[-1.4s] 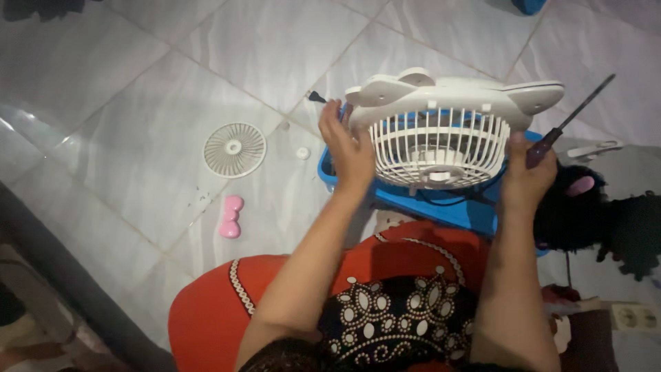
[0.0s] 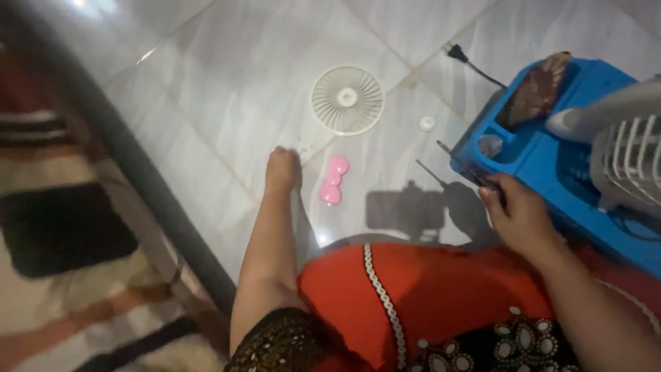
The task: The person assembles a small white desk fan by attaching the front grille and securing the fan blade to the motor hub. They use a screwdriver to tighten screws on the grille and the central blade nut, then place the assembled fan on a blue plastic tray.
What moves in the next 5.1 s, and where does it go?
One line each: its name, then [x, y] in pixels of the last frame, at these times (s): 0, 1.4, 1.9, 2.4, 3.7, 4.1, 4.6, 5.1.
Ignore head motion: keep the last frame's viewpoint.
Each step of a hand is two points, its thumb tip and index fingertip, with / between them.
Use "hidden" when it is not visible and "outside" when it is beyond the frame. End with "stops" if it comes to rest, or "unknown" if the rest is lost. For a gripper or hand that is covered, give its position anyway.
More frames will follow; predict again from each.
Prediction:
white cat-shaped desk fan: [630, 145] [630, 145] [630, 145] [630, 145] [613, 110] [611, 110] [614, 112] [612, 160]
purple-handled screwdriver: [477, 176] outside outside [647, 262] outside outside outside outside
small metal screw: hidden [647, 212] [646, 211] outside outside outside outside outside
left hand: [292, 163]/[293, 163] [632, 219]/[658, 197] [629, 220]/[658, 198] outside outside outside outside outside
right hand: [483, 192]/[487, 183] outside outside [651, 282]/[656, 258] outside outside outside outside

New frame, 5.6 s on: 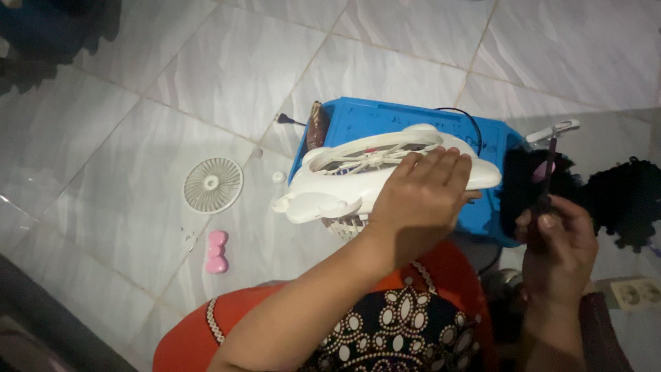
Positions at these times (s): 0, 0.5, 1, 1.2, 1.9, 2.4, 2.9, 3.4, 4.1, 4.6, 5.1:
white cat-shaped desk fan: [377, 181] [365, 183] [363, 176] [362, 179] [358, 141] [355, 143] [355, 146] [356, 142] [357, 141] [354, 142] [357, 147]
purple-handled screwdriver: [544, 194] [541, 196] [538, 200] [534, 200] [463, 163] [454, 142] [455, 135] [465, 132] [468, 136] [487, 146] [485, 149]
small metal screw: [555, 131] [551, 133] [507, 123] [493, 119] [435, 106] [423, 84] hidden hidden hidden hidden hidden
left hand: [477, 193]/[462, 159] [461, 189]/[458, 163] [466, 166]/[471, 147] [462, 172]/[468, 153] [428, 66]/[427, 65] [425, 65]/[424, 66] [427, 69]/[423, 73] [432, 69]/[429, 72] [430, 77]/[435, 72] [448, 84]/[448, 82] [449, 92]/[450, 90]
right hand: [543, 218]/[545, 210] [542, 220]/[544, 212] [539, 223]/[541, 208] [533, 223]/[535, 210] [468, 180]/[469, 164] [458, 156]/[458, 144] [459, 148]/[462, 135] [470, 149]/[487, 136] [498, 146]/[515, 130] [502, 164]/[520, 154] [499, 171]/[525, 157]

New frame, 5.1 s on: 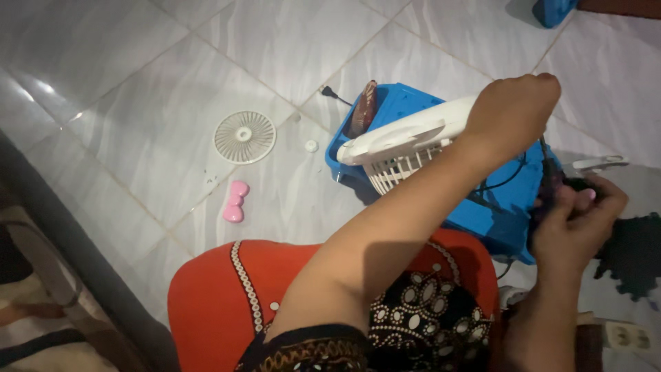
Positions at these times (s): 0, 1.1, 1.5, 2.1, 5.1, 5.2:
purple-handled screwdriver: [548, 167] [530, 145] [523, 148] [531, 145] [516, 157] [508, 156]
left hand: [535, 106]/[537, 104] [505, 86]/[494, 86] [505, 82]/[489, 90] [500, 81]/[490, 77] unknown
right hand: [558, 191]/[588, 182] [544, 173]/[573, 163] [520, 177]/[567, 162] [526, 174]/[576, 158] [524, 164]/[517, 172] [518, 168]/[514, 174]

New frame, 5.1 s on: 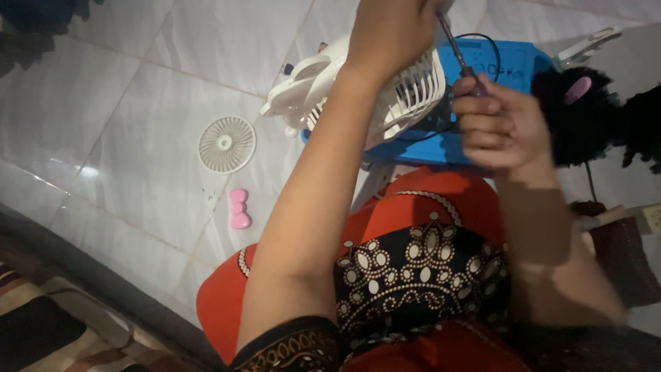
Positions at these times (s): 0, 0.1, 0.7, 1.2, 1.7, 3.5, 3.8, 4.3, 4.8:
white cat-shaped desk fan: hidden [369, 84] [357, 72] [364, 94] [411, 109] [386, 116] [393, 108] stops
purple-handled screwdriver: [466, 70] [459, 72] [485, 95] [465, 62] [565, 27] hidden [328, 189] [316, 185] [346, 179]
right hand: [479, 75]/[470, 88] [476, 81]/[468, 90] [464, 104]/[458, 103] [440, 84]/[443, 86] [465, 76]/[468, 71] [327, 124]/[344, 115] [330, 194]/[343, 192] [324, 197]/[324, 182] [351, 195]/[351, 176]

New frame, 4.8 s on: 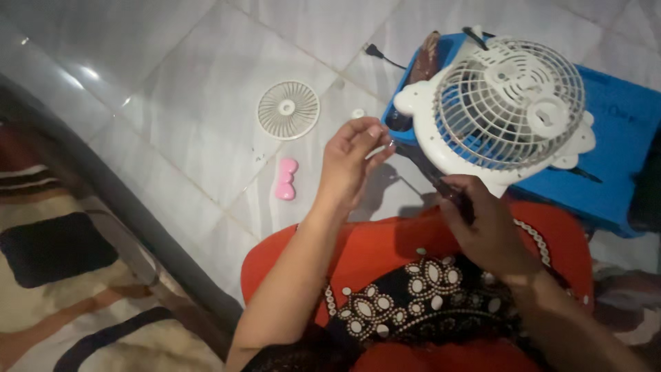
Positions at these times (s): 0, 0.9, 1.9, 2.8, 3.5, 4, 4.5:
white cat-shaped desk fan: [501, 112] [501, 112] [501, 112] [488, 93] [503, 84] [529, 70] [545, 69]
purple-handled screwdriver: [439, 186] [414, 214] [418, 211] [505, 174] [492, 164] [505, 162] [546, 127]
small metal screw: [391, 144] [380, 177] [384, 172] [493, 125] [444, 97] [454, 92] [476, 90]
left hand: [375, 130]/[378, 124] [368, 170]/[364, 159] [374, 173]/[373, 158] [423, 126]/[420, 118] [422, 112]/[400, 79] [450, 116]/[424, 68] [469, 120]/[439, 67]
right hand: [442, 204]/[444, 184] [421, 234]/[415, 220] [426, 230]/[420, 214] [509, 197]/[502, 180] [497, 188]/[495, 169] [509, 185]/[515, 162] [580, 164]/[572, 118]

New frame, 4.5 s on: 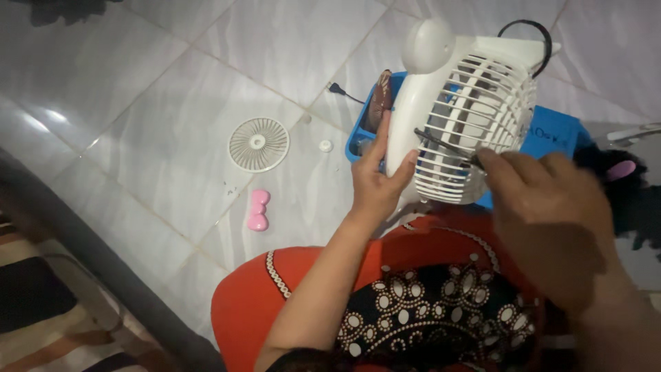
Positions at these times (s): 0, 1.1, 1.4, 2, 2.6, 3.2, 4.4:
white cat-shaped desk fan: [463, 116] [441, 75] [437, 71] [448, 80] [436, 71] [435, 77] [440, 73]
purple-handled screwdriver: [470, 158] [472, 105] [465, 113] [471, 127] [453, 131] [454, 126] [449, 124]
small metal screw: [416, 130] [406, 87] hidden hidden hidden hidden hidden
left hand: [415, 155]/[389, 113] [398, 111]/[376, 68] [394, 109]/[375, 68] [400, 116]/[393, 78] [386, 113]/[359, 70] [384, 119]/[358, 75] [387, 116]/[363, 77]
right hand: [496, 186]/[487, 151] [494, 125]/[514, 94] [478, 146]/[519, 96] [494, 138]/[525, 104] [471, 151]/[496, 121] [498, 131]/[505, 110] [468, 148]/[497, 122]

